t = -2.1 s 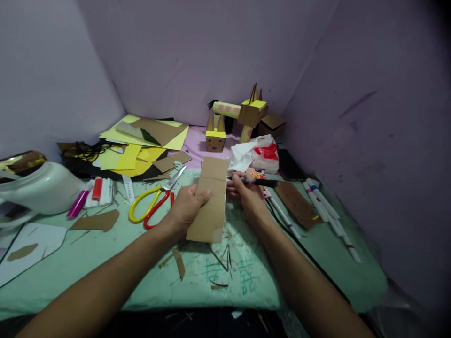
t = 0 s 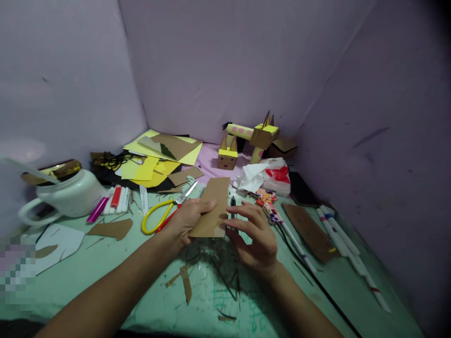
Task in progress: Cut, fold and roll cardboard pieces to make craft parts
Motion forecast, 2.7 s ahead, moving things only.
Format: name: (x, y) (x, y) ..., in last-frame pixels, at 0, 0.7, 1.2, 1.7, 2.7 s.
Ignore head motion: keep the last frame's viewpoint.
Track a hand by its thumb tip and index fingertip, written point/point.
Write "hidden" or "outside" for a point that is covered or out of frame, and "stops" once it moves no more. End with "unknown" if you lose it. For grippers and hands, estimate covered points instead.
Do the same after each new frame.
brown cardboard strip: (214, 208) (214, 205) (215, 205) (234, 225) (250, 237)
left hand: (220, 201)/(220, 204) (220, 201)/(216, 200) (222, 201)/(217, 201) (239, 223)/(237, 211) (249, 247)/(251, 235)
right hand: (232, 227)/(225, 224) (220, 228)/(223, 250) (219, 232)/(224, 249) (249, 207)/(234, 204) (254, 206)/(249, 204)

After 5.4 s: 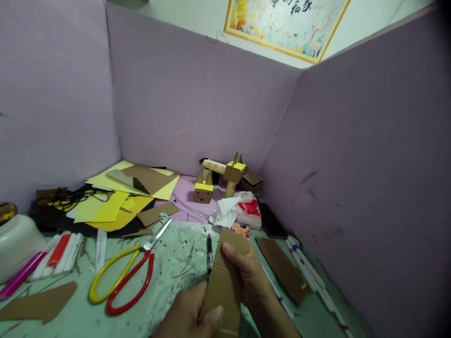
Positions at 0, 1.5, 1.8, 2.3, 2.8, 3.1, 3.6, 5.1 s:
brown cardboard strip: (225, 282) (227, 247) (228, 245) (244, 233) (251, 229) (248, 227) (254, 232) (252, 237)
scissors with red and yellow handles: (134, 265) (134, 265) (134, 265) (142, 258) (147, 249) (184, 257) (210, 264) (202, 266)
right hand: (224, 248)/(220, 242) (212, 246)/(206, 239) (218, 243)/(216, 237) (234, 230)/(241, 229) (247, 225)/(244, 217) (246, 225)/(242, 214) (253, 234)/(241, 221) (250, 237)/(247, 233)

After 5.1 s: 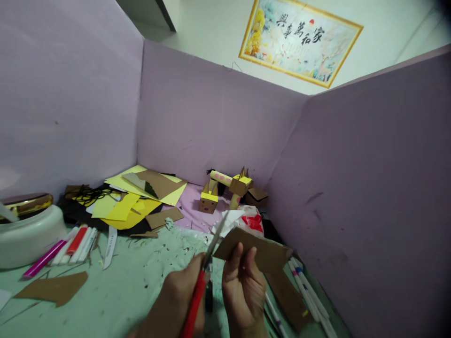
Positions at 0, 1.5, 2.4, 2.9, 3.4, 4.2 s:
brown cardboard strip: (252, 250) (239, 246) (215, 261) (246, 251) (227, 254) (198, 270)
scissors with red and yellow handles: (203, 272) (181, 273) (172, 272) (171, 272) (170, 271) (167, 263)
left hand: (199, 269)/(207, 257) (186, 272)/(193, 262) (187, 267)/(189, 259) unknown
right hand: (251, 249)/(248, 245) (229, 251)/(235, 235) (207, 267)/(210, 249) (226, 258)/(228, 249) (220, 258)/(221, 246) (197, 276)/(194, 269)

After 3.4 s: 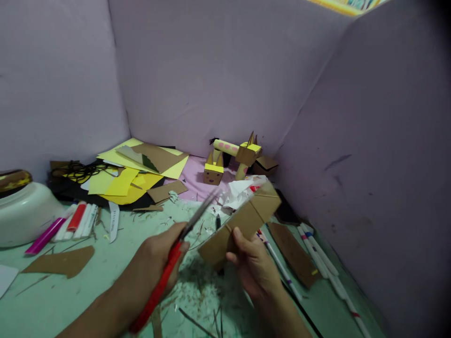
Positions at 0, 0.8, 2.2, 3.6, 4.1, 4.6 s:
brown cardboard strip: (240, 225) (209, 242) (223, 273) stops
white and green printed cardboard strip: hidden hidden (199, 228) (251, 229) (250, 230) (236, 240)
scissors with red and yellow handles: (176, 246) (174, 238) (158, 228) hidden (194, 253) hidden
left hand: (189, 245)/(193, 237) (194, 246)/(192, 230) (178, 233)/(176, 216) unknown
right hand: (231, 229)/(231, 216) (207, 248)/(203, 239) (239, 224)/(246, 210) (238, 229)/(239, 209) (236, 230)/(239, 210) (231, 231)/(233, 217)

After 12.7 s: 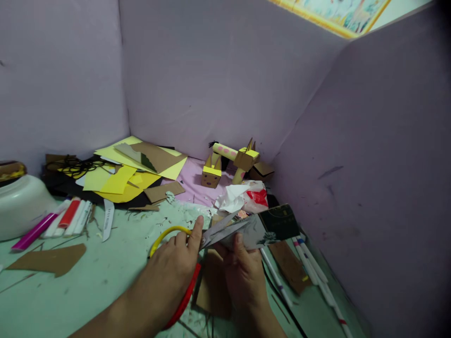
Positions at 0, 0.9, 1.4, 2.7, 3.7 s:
right hand: (237, 231)/(236, 212) (238, 231)/(226, 226) (236, 230)/(231, 222) (238, 230)/(241, 218) (238, 231)/(238, 223)

